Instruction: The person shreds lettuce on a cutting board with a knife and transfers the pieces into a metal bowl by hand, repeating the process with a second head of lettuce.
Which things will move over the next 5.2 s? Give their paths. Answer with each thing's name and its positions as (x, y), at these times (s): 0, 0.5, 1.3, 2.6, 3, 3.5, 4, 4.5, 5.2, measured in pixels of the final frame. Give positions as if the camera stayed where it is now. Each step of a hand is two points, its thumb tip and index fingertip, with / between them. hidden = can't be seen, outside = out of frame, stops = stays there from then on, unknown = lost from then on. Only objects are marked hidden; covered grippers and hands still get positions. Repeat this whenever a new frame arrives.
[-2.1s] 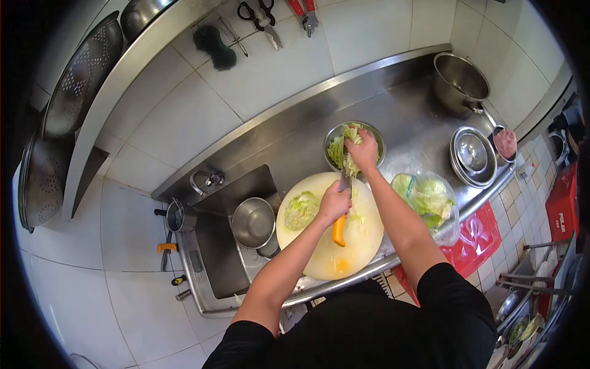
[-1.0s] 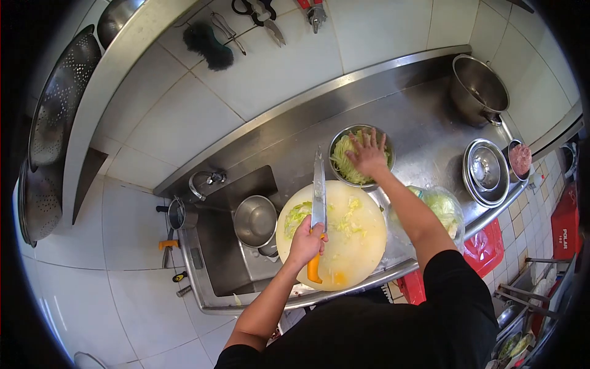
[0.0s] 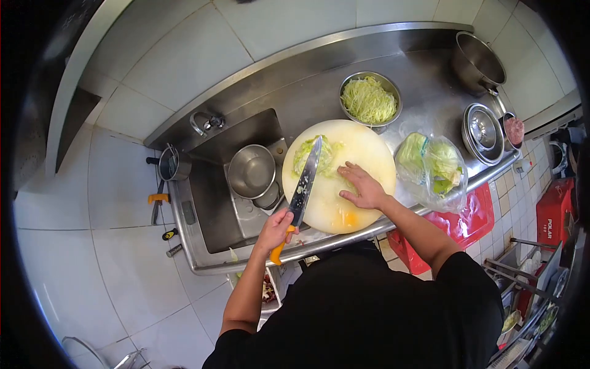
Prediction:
knife with orange handle: (300, 199) (285, 240) (342, 231) (361, 147) (324, 196) (322, 213) (287, 216) (300, 221) (303, 223)
chunk of lettuce: (312, 157) (312, 157) (312, 157) (312, 157) (312, 157) (312, 157) (318, 184) (320, 205) (324, 204)
small lettuce scraps: (347, 180) (339, 201) (354, 186) (368, 82) hidden hidden hidden hidden hidden
left hand: (291, 211)/(297, 219) (281, 246)/(288, 248) (345, 229)/(346, 233) (369, 157)/(366, 153) (330, 217)/(328, 210) (319, 227)/(319, 229) (286, 225)/(292, 223) (298, 225)/(303, 226) (303, 224)/(304, 230)
right hand: (343, 195)/(341, 170) (342, 195)/(343, 180) (350, 184)/(354, 173) (362, 80)/(370, 70) (388, 80)/(385, 77) (361, 106)/(361, 96) (327, 180)/(325, 159) (328, 192)/(328, 182) (331, 189)/(330, 183)

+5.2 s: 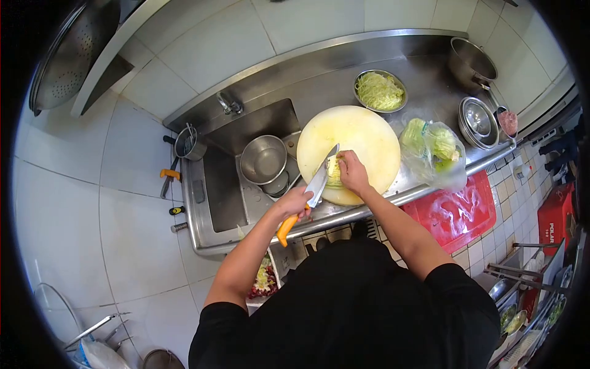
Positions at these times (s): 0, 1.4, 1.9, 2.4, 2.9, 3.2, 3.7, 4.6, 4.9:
knife with orange handle: (314, 192) (329, 171) (275, 190) (215, 197) (276, 206) (292, 198) (293, 191) (302, 165) (304, 168)
left hand: (315, 192)/(316, 199) (325, 194)/(320, 191) (276, 203)/(278, 204) (218, 207)/(220, 206) (275, 213)/(279, 212) (292, 204)/(294, 203) (292, 200)/(292, 202) (301, 180)/(297, 179) (300, 182)/(296, 180)
right hand: (341, 161)/(341, 156) (342, 163)/(345, 156) (336, 157)/(329, 147) (269, 232)/(256, 216) (338, 157)/(360, 154) (341, 155)/(349, 143) (360, 192)/(360, 179) (333, 152)/(332, 148) (329, 150)/(327, 151)

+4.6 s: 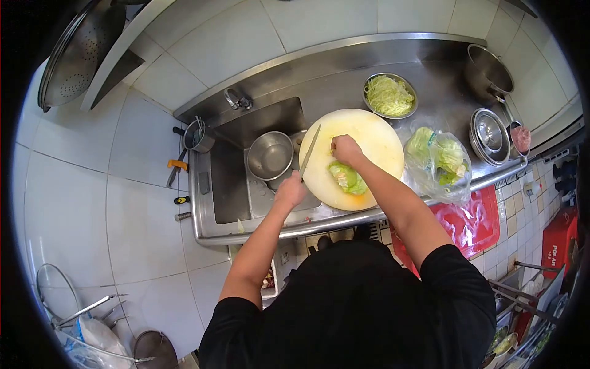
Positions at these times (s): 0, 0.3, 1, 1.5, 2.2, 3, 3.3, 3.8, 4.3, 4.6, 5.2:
knife with orange handle: (303, 166) (305, 170) (306, 178) (315, 180) (316, 183) (318, 183) (322, 184) (325, 186) (327, 182) (329, 183) (332, 185)
left hand: (301, 182)/(298, 180) (299, 183)/(296, 180) (299, 190)/(295, 188) (308, 192)/(306, 188) (307, 196)/(305, 190) (313, 198)/(309, 195) (315, 200)/(311, 198) (319, 197)/(315, 195) (319, 196)/(315, 194) (322, 199)/(317, 195) (326, 200)/(321, 198)
right hand: (336, 156)/(336, 151) (332, 153)/(330, 154) (337, 155)/(338, 156) (338, 176)/(339, 173) (337, 177)/(337, 174) (338, 178)/(338, 175) (338, 177)/(338, 173) (340, 176)/(341, 172) stops

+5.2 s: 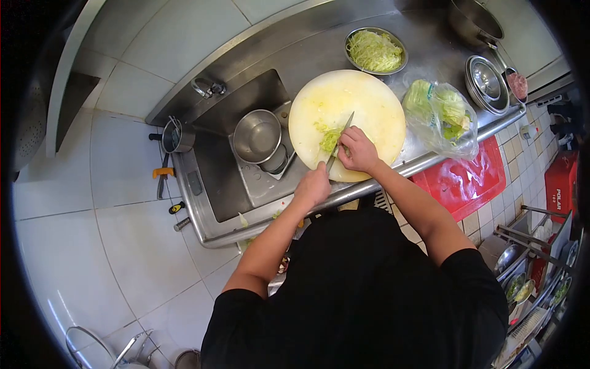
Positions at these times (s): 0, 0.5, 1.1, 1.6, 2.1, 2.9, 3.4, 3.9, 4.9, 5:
chunk of lettuce: (344, 149) (345, 150) (347, 151) (348, 152) (349, 152) (350, 154) (351, 154) (351, 151) (358, 154) (358, 154)
right hand: (344, 147)/(344, 144) (344, 150)/(344, 146) (346, 151)/(346, 147) (350, 148)/(350, 144) (350, 149)/(350, 144) (353, 150)/(352, 145) (354, 149)/(354, 144) (355, 151)/(354, 147) stops

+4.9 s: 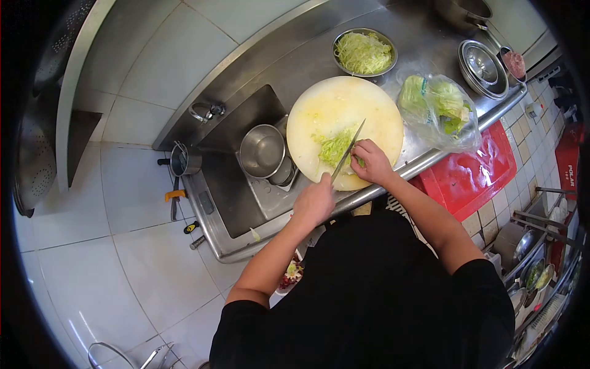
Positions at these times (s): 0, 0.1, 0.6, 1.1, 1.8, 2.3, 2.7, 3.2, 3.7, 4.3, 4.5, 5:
knife with orange handle: (339, 165) (337, 176) (345, 163) (343, 165) (347, 165) (347, 167) (349, 168) (346, 180) (353, 172) (348, 184) (356, 174) (352, 184)
chunk of lettuce: (356, 161) (356, 162) (359, 162) (358, 164) (360, 166) (361, 166) (363, 168) (362, 172) (365, 170) stops
left hand: (330, 190)/(326, 185) (329, 198)/(325, 194) (338, 184)/(334, 179) (337, 186)/(330, 181) (339, 187)/(336, 181) (339, 188)/(334, 184) (340, 188)/(335, 184) (338, 197)/(333, 194) (344, 194)/(339, 191) (340, 204)/(333, 200) (348, 193)/(341, 189) (343, 205)/(337, 202)
right hand: (355, 158)/(355, 154) (355, 159)/(356, 154) (357, 159)/(358, 155) (357, 161)/(358, 156) (361, 163)/(361, 159) (363, 164)/(363, 160) (365, 166)/(365, 161) (368, 169)/(368, 163) (369, 168)/(369, 163) (371, 170)/(372, 165) stops

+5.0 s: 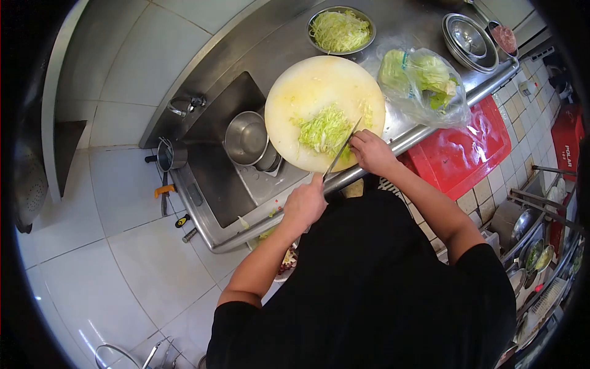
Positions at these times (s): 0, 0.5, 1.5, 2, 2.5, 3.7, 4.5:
knife with orange handle: (332, 165) (336, 171) (320, 163) (326, 163) (312, 152) (333, 147) (286, 154)
chunk of lettuce: (347, 151) (311, 126) (311, 126) (311, 126) (311, 126) (311, 126) (305, 127)
left hand: (324, 187)/(318, 185) (331, 192)/(324, 191) (314, 184)/(308, 180) (320, 184)/(315, 180) (308, 171)/(303, 169) (328, 166)/(321, 166) (286, 168)/(285, 164)
right hand: (357, 150)/(354, 145) (358, 151)/(355, 147) (343, 146)/(340, 141) (370, 117)/(364, 103) (344, 146)/(341, 142) (354, 145)/(348, 142) (307, 123)/(322, 101)

